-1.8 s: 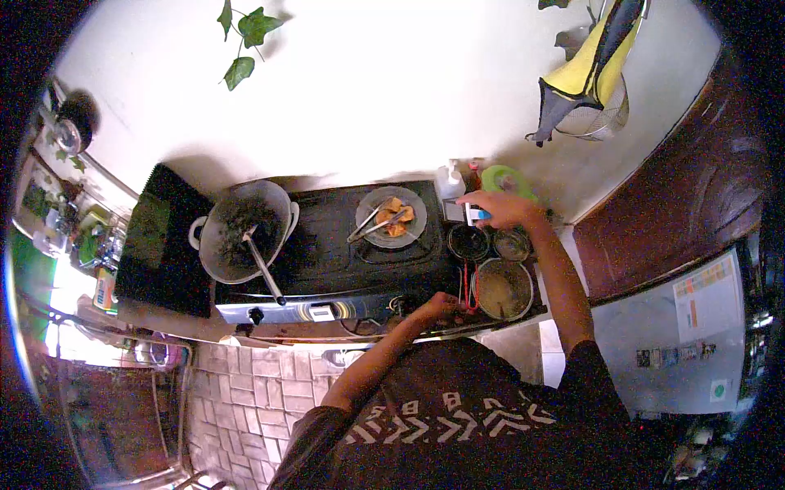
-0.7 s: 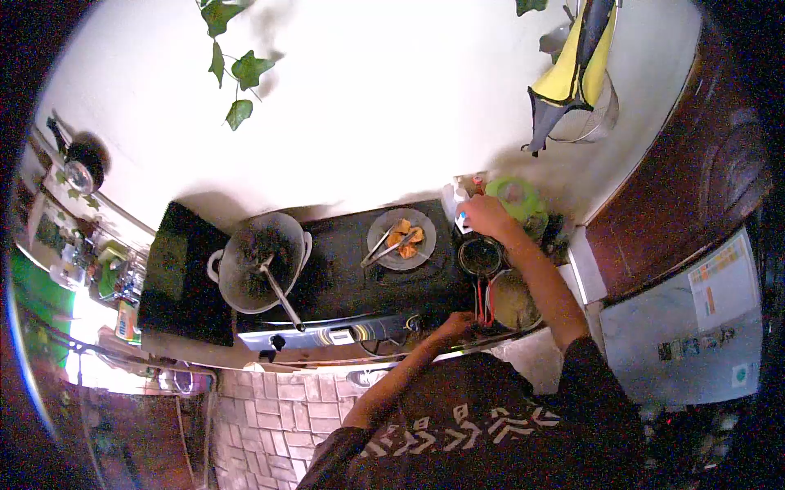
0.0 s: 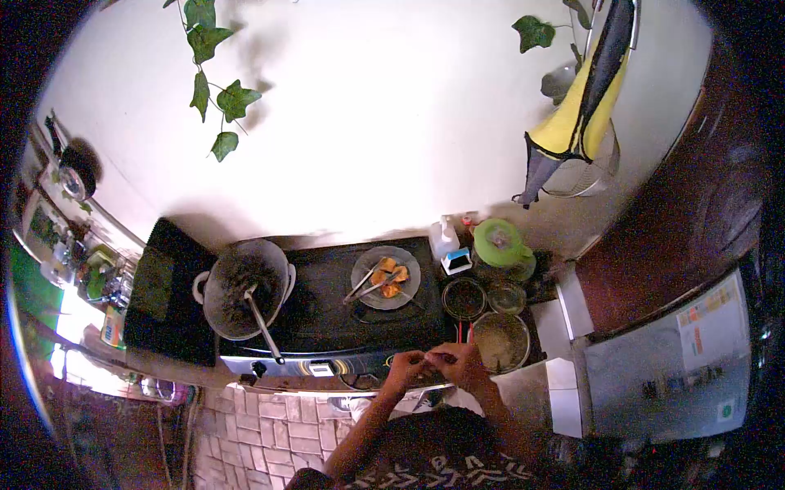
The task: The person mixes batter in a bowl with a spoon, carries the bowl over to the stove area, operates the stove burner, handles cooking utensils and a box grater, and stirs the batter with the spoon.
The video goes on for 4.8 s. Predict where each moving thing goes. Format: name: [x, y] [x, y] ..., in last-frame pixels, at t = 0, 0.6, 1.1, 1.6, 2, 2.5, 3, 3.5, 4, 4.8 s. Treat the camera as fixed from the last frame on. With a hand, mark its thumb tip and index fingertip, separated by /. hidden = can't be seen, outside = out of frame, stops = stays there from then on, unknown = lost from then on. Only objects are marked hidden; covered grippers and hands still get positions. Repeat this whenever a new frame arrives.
left hand: [429, 358]/[431, 362] [362, 368]/[373, 378] [306, 388]/[313, 389] [255, 380]/[253, 376] [255, 384]/[253, 384] [262, 405]/[263, 401] [246, 392]/[243, 380] [245, 392]/[239, 379] [249, 399]/[246, 386] [249, 394]/[248, 384]
right hand: [430, 357]/[432, 352] [370, 367]/[375, 366] [300, 379]/[300, 372] [292, 385]/[296, 383] [269, 391]/[271, 384] [249, 385]/[253, 379] [240, 380]/[250, 380] [246, 376]/[254, 373] [245, 378]/[250, 373] [243, 379]/[247, 375]

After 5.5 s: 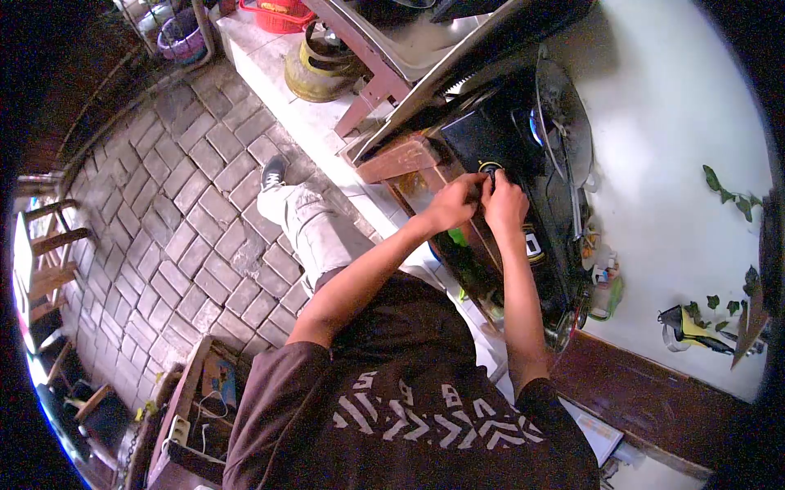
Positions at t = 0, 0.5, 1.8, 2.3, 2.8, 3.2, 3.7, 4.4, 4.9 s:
left hand: [475, 203]/[483, 176] [475, 200]/[482, 177] [478, 195]/[485, 177] [478, 194]/[485, 176] [475, 195]/[486, 175] [475, 194]/[488, 178] [481, 199]/[486, 174] [456, 225]/[449, 229] [494, 310]/[481, 307]
right hand: [489, 178]/[497, 178] [491, 178]/[499, 181] [496, 192]/[501, 175] [495, 192]/[500, 176] [497, 190]/[501, 174] [495, 187]/[499, 173] [492, 188]/[500, 176] [450, 230]/[450, 234] [487, 307]/[482, 310]

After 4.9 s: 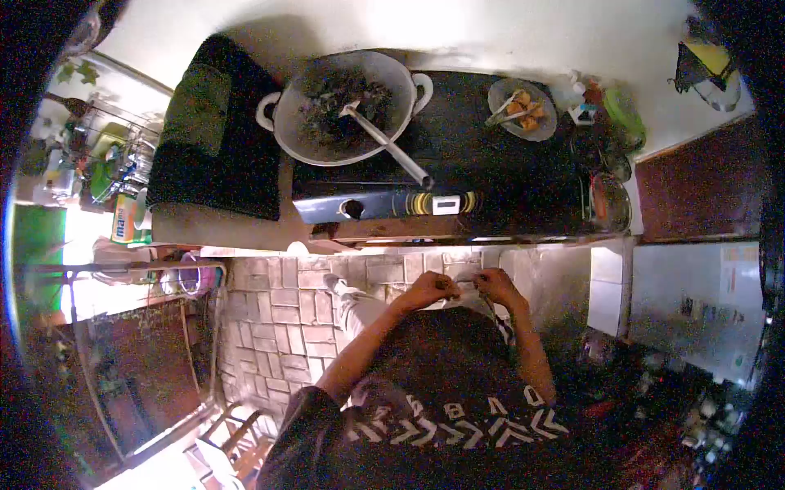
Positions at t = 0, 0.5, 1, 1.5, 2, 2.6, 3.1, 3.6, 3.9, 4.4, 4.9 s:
small white digital timer: [445, 205] [445, 205] [445, 205] [445, 205] [445, 205] [442, 206] [443, 207] [441, 214] [454, 212] [454, 211] [439, 223]
left hand: [459, 288]/[454, 291] [452, 255]/[455, 252] [429, 233]/[432, 235] [492, 236]/[489, 245] [538, 237]/[532, 237] [455, 208]/[430, 203] [456, 210]/[434, 205] [441, 214]/[438, 200] [461, 210]/[461, 196] [467, 211]/[459, 192] [441, 233]/[433, 206]
right hand: [472, 279]/[476, 280] [454, 283]/[454, 279] [451, 253]/[452, 230] [498, 242]/[494, 227] [598, 262]/[586, 251] [581, 266]/[569, 256] [558, 267]/[547, 258] [542, 265]/[530, 257] [533, 262]/[520, 253] [504, 247]/[496, 234] [450, 232]/[449, 221]

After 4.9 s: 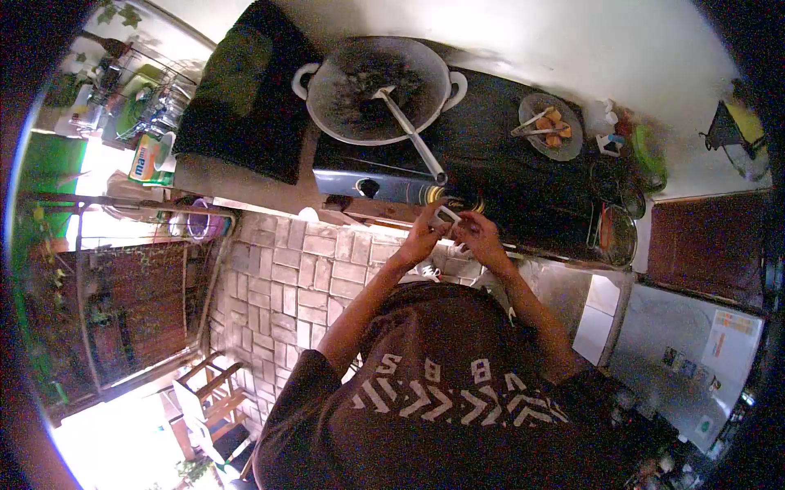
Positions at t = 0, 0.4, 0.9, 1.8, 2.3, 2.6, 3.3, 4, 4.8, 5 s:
steel bowl of batter: [616, 235] [616, 235] [616, 235] [616, 235] [616, 235] [616, 235] [616, 235] [605, 234] [614, 274] [621, 281]
metal spoon: [610, 254] [610, 254] [610, 254] [610, 254] [610, 254] [610, 254] [610, 254] [630, 247] [644, 282] [656, 289]
small white digital timer: [446, 218] [456, 210] [456, 206] stops
left hand: [447, 227]/[444, 201] [446, 213]/[443, 201] [445, 206]/[438, 197] [445, 203]/[440, 195] [445, 201]/[442, 196] [444, 203]/[440, 200] [593, 274]/[588, 264] [600, 250]/[589, 241] [598, 286]/[598, 267] [600, 292]/[599, 267]
right hand: [454, 229]/[456, 218] [466, 215]/[469, 207] [465, 209]/[470, 202] [470, 205]/[473, 200] [472, 208]/[475, 203] [496, 228]/[493, 219] [617, 262]/[613, 283] [644, 245]/[643, 254] [653, 280]/[653, 279] [665, 290]/[663, 290]

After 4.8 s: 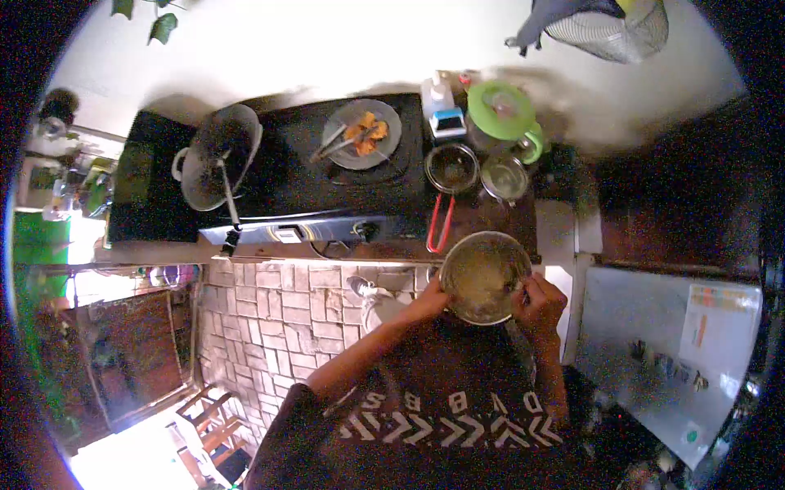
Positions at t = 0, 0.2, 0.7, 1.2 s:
steel bowl of batter: [486, 278] [482, 287] [303, 265] [186, 257]
metal spoon: [513, 285] [511, 299] [314, 300] [166, 278]
left hand: [458, 297]/[461, 272] [443, 307]/[448, 275] [274, 304]/[281, 269] [182, 294]/[179, 263]
right hand: [523, 283]/[526, 281] [520, 301]/[522, 299] [316, 314]/[323, 297] [162, 281]/[154, 279]

